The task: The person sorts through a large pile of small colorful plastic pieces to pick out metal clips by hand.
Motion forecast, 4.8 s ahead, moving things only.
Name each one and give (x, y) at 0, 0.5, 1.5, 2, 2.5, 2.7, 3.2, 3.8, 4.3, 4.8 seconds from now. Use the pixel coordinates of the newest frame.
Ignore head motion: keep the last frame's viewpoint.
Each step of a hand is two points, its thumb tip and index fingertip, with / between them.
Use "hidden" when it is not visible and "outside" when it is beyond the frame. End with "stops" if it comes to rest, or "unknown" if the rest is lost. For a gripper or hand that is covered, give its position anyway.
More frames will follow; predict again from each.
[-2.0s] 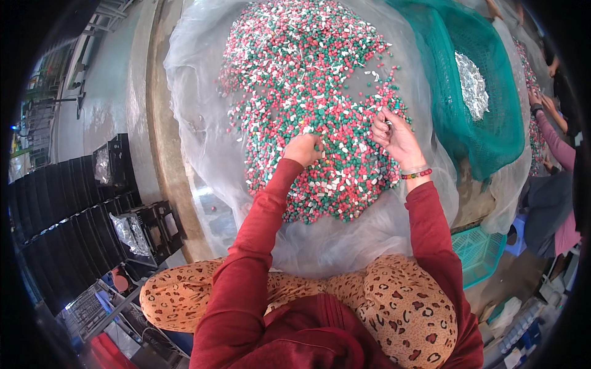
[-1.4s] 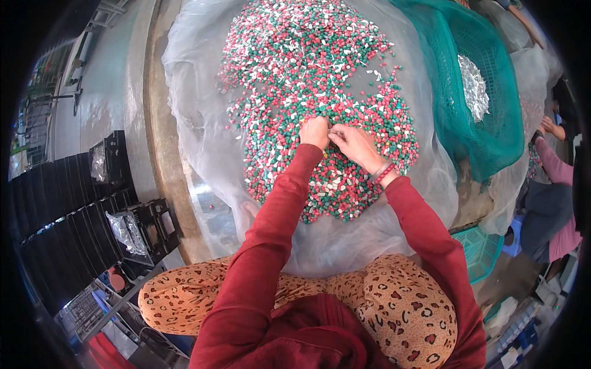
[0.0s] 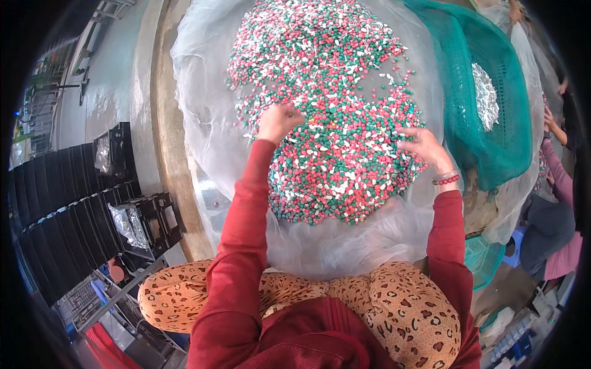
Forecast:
bunch of small silver metal clips: hidden hidden hidden hidden (305, 129) (332, 114) (321, 101) (309, 86) (300, 87) (293, 87)
left hand: (303, 119)/(297, 117) (327, 117)/(321, 116) (351, 119)/(348, 120) (340, 138)/(332, 132) (309, 113)/(312, 114) (345, 101)/(353, 106) (349, 102)/(347, 100) (319, 62)/(317, 71) (357, 93)/(349, 91) (297, 71)/(306, 75)
right hand: (400, 145)/(397, 132) (361, 101)/(359, 94) (377, 149)/(375, 146) (379, 95)/(378, 92) (359, 105)/(364, 97) (371, 110)/(368, 101) (393, 111)/(392, 113) (384, 89)/(391, 90) (430, 104)/(429, 109) (419, 99)/(418, 110)

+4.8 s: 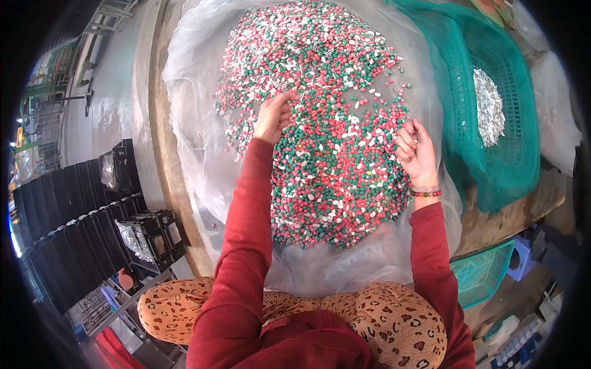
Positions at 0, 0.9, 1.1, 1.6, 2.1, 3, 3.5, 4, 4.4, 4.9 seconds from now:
bunch of small silver metal clips: (415, 139) (381, 150) (394, 150) (405, 157) (413, 159) (405, 168) (409, 168) (412, 168) stops
left hand: (285, 96)/(295, 100) (386, 150)/(389, 144) (320, 97)/(327, 87) (331, 126)/(332, 121) (314, 109)/(307, 103) (282, 111)/(285, 104) (288, 115)/(282, 111) (286, 117)/(283, 115) (277, 99)/(276, 99) (286, 108)/(284, 108)
right hand: (416, 121)/(414, 134) (386, 132)/(371, 129) (394, 131)/(391, 142) (408, 129)/(408, 154) (413, 132)/(415, 153) (408, 139)/(409, 162) (409, 139)/(412, 160) (415, 137)/(417, 157) stops

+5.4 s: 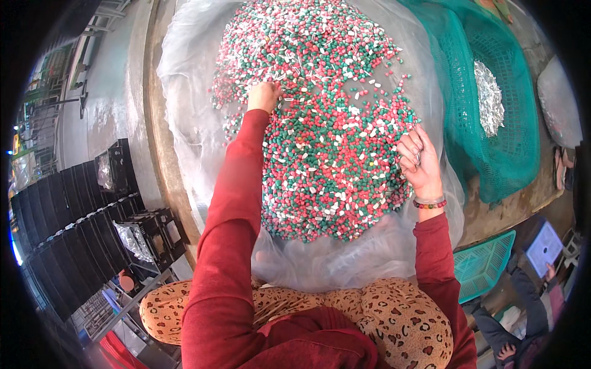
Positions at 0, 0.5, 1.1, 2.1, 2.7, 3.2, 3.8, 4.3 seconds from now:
bunch of small silver metal clips: (416, 158) (417, 157) (392, 171) (438, 180) hidden hidden hidden hidden
left hand: (280, 90)/(272, 91) (277, 92)/(275, 86) (287, 96)/(283, 94) (367, 130)/(369, 121) (295, 101)/(301, 91) (267, 121)/(267, 118) (252, 106)/(254, 107) (287, 109)/(280, 107)

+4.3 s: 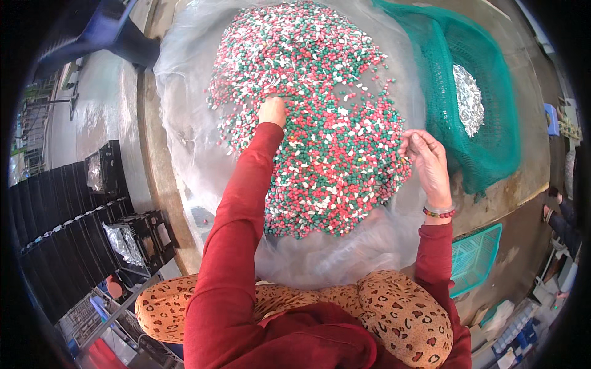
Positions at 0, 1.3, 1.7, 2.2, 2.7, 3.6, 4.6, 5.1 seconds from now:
left hand: (285, 104)/(277, 102) (356, 168)/(355, 157) (307, 117)/(308, 112) (288, 111)/(286, 112) (262, 150)/(261, 144) (422, 119)/(423, 114) (274, 100)/(250, 65) (300, 111)/(295, 84)
right hand: (417, 137)/(406, 136) (444, 119)/(450, 105) (373, 148)/(368, 138) (336, 137)/(337, 122) (327, 202)/(307, 191) (393, 131)/(393, 121) (368, 76)/(367, 34) (316, 106)/(306, 81)

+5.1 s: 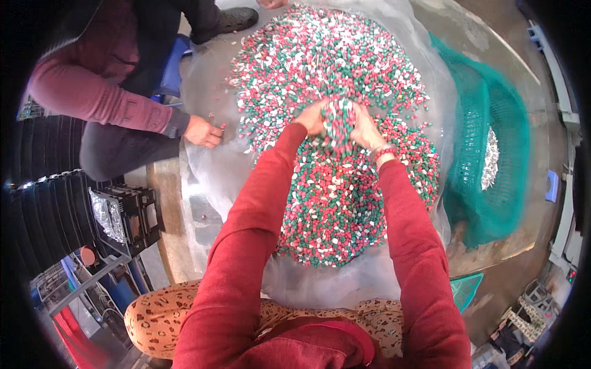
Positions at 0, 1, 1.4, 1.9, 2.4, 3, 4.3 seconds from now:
left hand: (331, 129)/(334, 100) (317, 196)/(310, 186) (323, 189)/(316, 187) (312, 201)/(312, 182) (317, 190)/(315, 189) (316, 171)/(313, 162) (326, 153)/(318, 155)
right hand: (351, 130)/(348, 101) (347, 204)/(353, 193) (336, 209)/(339, 203) (360, 199)/(363, 189) (347, 209)/(350, 209) (353, 203)/(355, 202) (302, 218)/(309, 219)

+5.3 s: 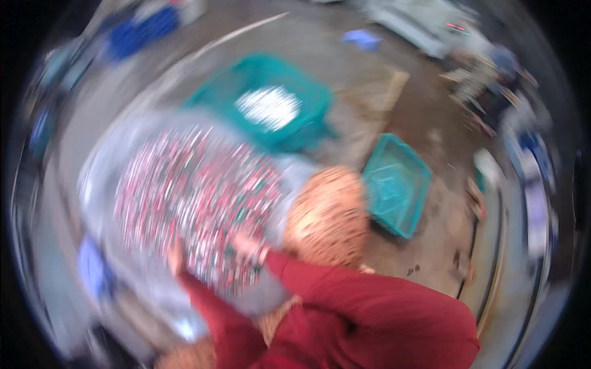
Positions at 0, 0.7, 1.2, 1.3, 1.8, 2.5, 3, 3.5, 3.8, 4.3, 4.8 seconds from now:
bunch of small silver metal clips: hidden hidden (219, 231) (220, 237) hidden hidden hidden (215, 223) (188, 227) hidden hidden
left hand: (182, 227)/(189, 233) (237, 233)/(231, 238) (215, 226)/(220, 228) (215, 227)/(224, 230) (244, 241)/(240, 237) (184, 222)/(192, 213) (240, 228)/(240, 225) (216, 221)/(217, 227) (178, 221)/(187, 226) (218, 226)/(215, 232) (205, 225)/(205, 225)
right hand: (238, 229)/(237, 232) (261, 227)/(270, 224) (257, 213)/(260, 216) (258, 198)/(259, 201) (251, 223)/(253, 224) (249, 195)/(251, 198) (252, 232)/(255, 227) (257, 198)/(262, 200) (247, 185)/(254, 196) (233, 215)/(231, 215) (233, 222)/(233, 220)

